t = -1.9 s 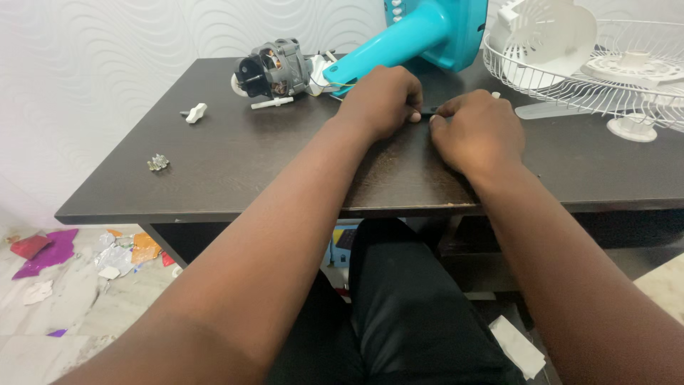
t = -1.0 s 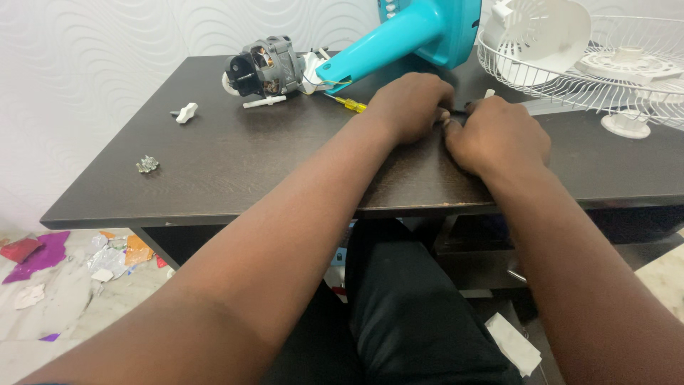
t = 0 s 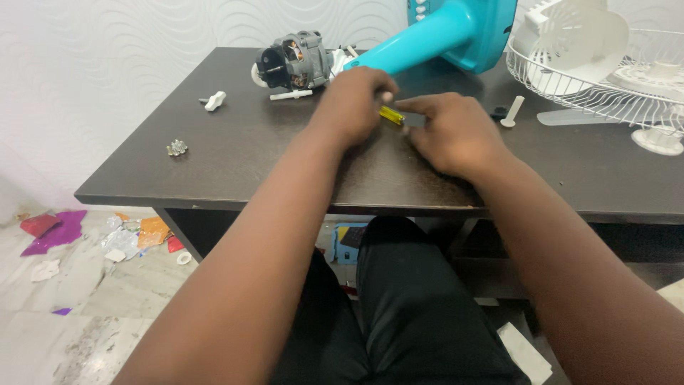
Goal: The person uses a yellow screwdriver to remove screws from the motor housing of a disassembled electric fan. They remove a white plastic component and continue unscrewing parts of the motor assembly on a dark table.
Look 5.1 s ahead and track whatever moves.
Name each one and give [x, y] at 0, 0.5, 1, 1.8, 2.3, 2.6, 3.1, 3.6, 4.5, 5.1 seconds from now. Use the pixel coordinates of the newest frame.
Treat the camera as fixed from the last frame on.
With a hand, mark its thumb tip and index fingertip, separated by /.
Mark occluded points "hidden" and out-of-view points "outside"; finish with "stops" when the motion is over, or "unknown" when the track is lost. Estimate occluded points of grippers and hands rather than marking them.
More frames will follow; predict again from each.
white plastic shaft with collar: [291, 95] [291, 95] [284, 93] [307, 106] [314, 107] [322, 111] [343, 113] [396, 102] [475, 97] [490, 104]
left hand: [390, 95]/[394, 87] [278, 103]/[280, 97] [261, 101]/[254, 96] [297, 113]/[298, 111] [314, 118]/[303, 111] [318, 118]/[308, 103] [336, 115]/[326, 108] [391, 102]/[385, 94] [469, 100]/[464, 96] [469, 117]/[478, 116]
right hand: [411, 138]/[400, 103] [341, 124]/[322, 103] [319, 109]/[302, 85] [317, 111]/[317, 92] [317, 122]/[322, 104] [331, 127]/[343, 118] [354, 126]/[367, 124] [400, 114]/[413, 121] [471, 116]/[483, 115] [486, 115]/[492, 121]

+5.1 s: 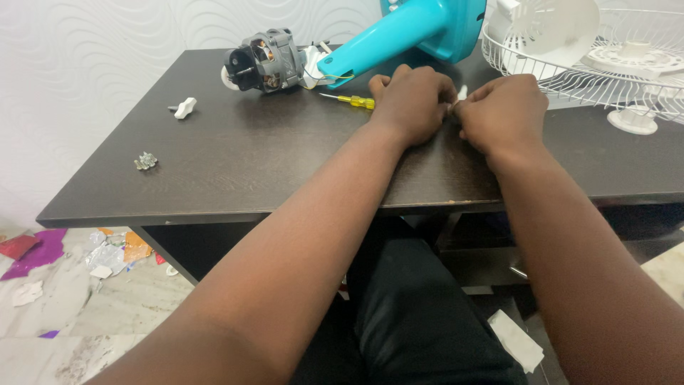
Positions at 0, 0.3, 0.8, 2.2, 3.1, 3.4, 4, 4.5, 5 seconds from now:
yellow screwdriver: [354, 101] [354, 101] [354, 101] [354, 101] [354, 101] [354, 101] [354, 101] [333, 103] [281, 108]
white plastic shaft with collar: [462, 95] [469, 102] [481, 114] [486, 110] [486, 111] [487, 113] hidden hidden [464, 116]
white plastic pin with round head: hidden hidden hidden [513, 101] [508, 97] [503, 101] [491, 107] stops
left hand: [443, 109]/[452, 107] [451, 111]/[463, 107] [465, 114]/[465, 110] [471, 119]/[455, 116] [478, 113]/[468, 113] [478, 109]/[469, 113] [387, 65]/[377, 62] [208, 52]/[205, 57] [254, 60]/[222, 61]
right hand: [459, 106]/[465, 112] [464, 107]/[470, 112] [519, 119]/[541, 114] [496, 114]/[517, 94] [503, 105]/[522, 106] [510, 93]/[531, 98] [404, 93]/[417, 93] [352, 114]/[362, 100] [297, 115]/[303, 102]

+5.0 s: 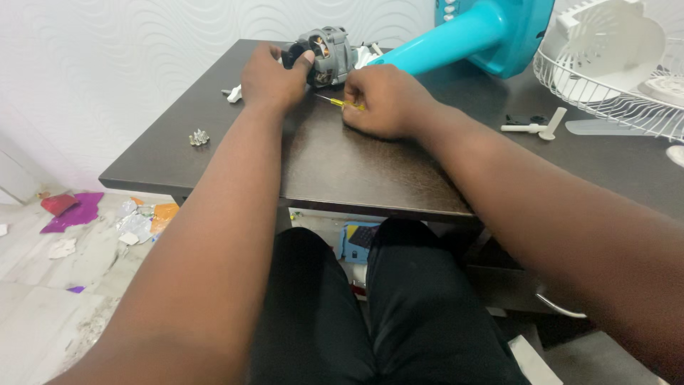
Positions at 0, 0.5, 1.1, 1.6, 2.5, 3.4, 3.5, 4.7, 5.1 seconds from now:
yellow screwdriver: [344, 104] [342, 104] [370, 85] [365, 71] [364, 62] [385, 36] [383, 35] [348, 6] [349, 11]
fan motor assembly: [320, 58] [303, 55] [317, 50] [334, 60] [333, 62] [335, 59] [334, 58] [347, 66] [345, 69]
left hand: [309, 57]/[277, 55] [294, 57]/[259, 44] [314, 62]/[289, 18] [348, 97]/[327, 23] [358, 96]/[318, 37] [361, 79]/[327, 31] [359, 69]/[330, 30] [317, 9]/[329, 35] [325, 12]/[330, 34]
right hand: [346, 113]/[353, 100] [346, 116]/[352, 103] [364, 72]/[373, 76] [365, 73]/[374, 74] [367, 68]/[374, 70] [387, 32]/[386, 30] [385, 33]/[383, 29] outside/[347, 4] outside/[343, 11]

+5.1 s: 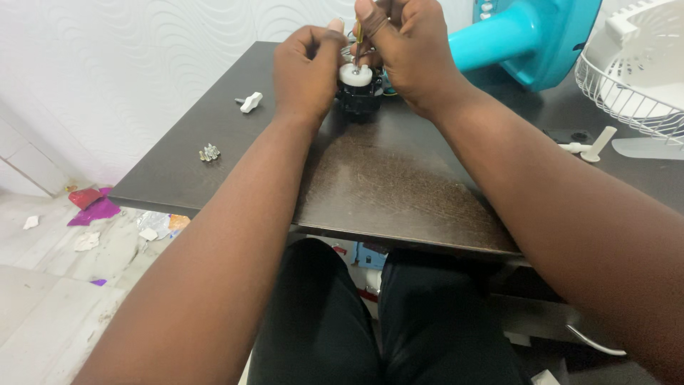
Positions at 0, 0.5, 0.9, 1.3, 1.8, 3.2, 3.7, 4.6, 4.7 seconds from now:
yellow screwdriver: [361, 30] [351, 22] [341, 21] [338, 23] [340, 22] [340, 23] [348, 27] stops
left hand: [338, 24]/[344, 46] [339, 16]/[345, 14] [334, 16]/[347, 10] [335, 18]/[346, 12] [334, 16]/[351, 8] [345, 24]/[337, 2] [345, 8]/outside outside/[356, 5] outside/[355, 1]
right hand: [359, 4]/[357, 24] [344, 33]/[338, 19] [348, 59]/[344, 43] [364, 52]/[366, 42] [358, 62]/[341, 52] [368, 85]/[339, 55] [346, 128]/[339, 49] [343, 115]/[348, 49] [344, 115]/[345, 51]

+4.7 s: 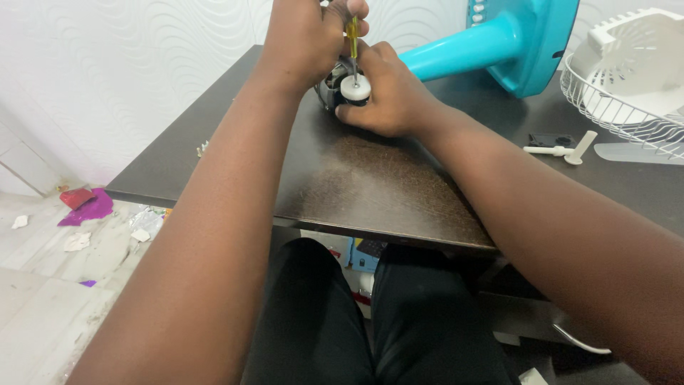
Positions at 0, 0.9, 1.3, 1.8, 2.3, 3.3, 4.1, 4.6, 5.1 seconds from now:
yellow screwdriver: [353, 29] [355, 25] [356, 29] [348, 28] [328, 26] [334, 28] [347, 29] [352, 29] [330, 29]
left hand: outside/[355, 3] [370, 16]/[353, 22] [367, 42]/[351, 37] [373, 45]/[348, 48] [360, 32]/[339, 41] [354, 38]/[320, 12] [358, 36]/[349, 19] [370, 43]/[351, 40] [362, 37]/[337, 22]
right hand: [343, 114]/[345, 53] [346, 112]/[352, 27] [343, 111]/[336, 51] [341, 109]/[339, 52] [345, 110]/[347, 39] [342, 107]/[342, 42] [340, 109]/[344, 50] [342, 109]/[343, 50] [343, 108]/[344, 43]

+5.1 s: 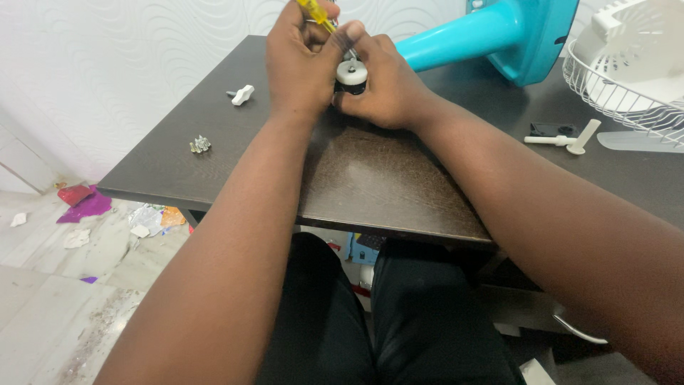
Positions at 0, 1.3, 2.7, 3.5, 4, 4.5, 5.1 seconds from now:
yellow screwdriver: [324, 19] [337, 17] [346, 17] [325, 10] [335, 16] [340, 17] [328, 16]
left hand: [357, 27]/[330, 11] [350, 25]/[336, 6] [368, 37]/[349, 39] [327, 9]/[342, 28] [348, 21]/[346, 15] [352, 23]/[350, 24] [353, 17]/[335, 31]

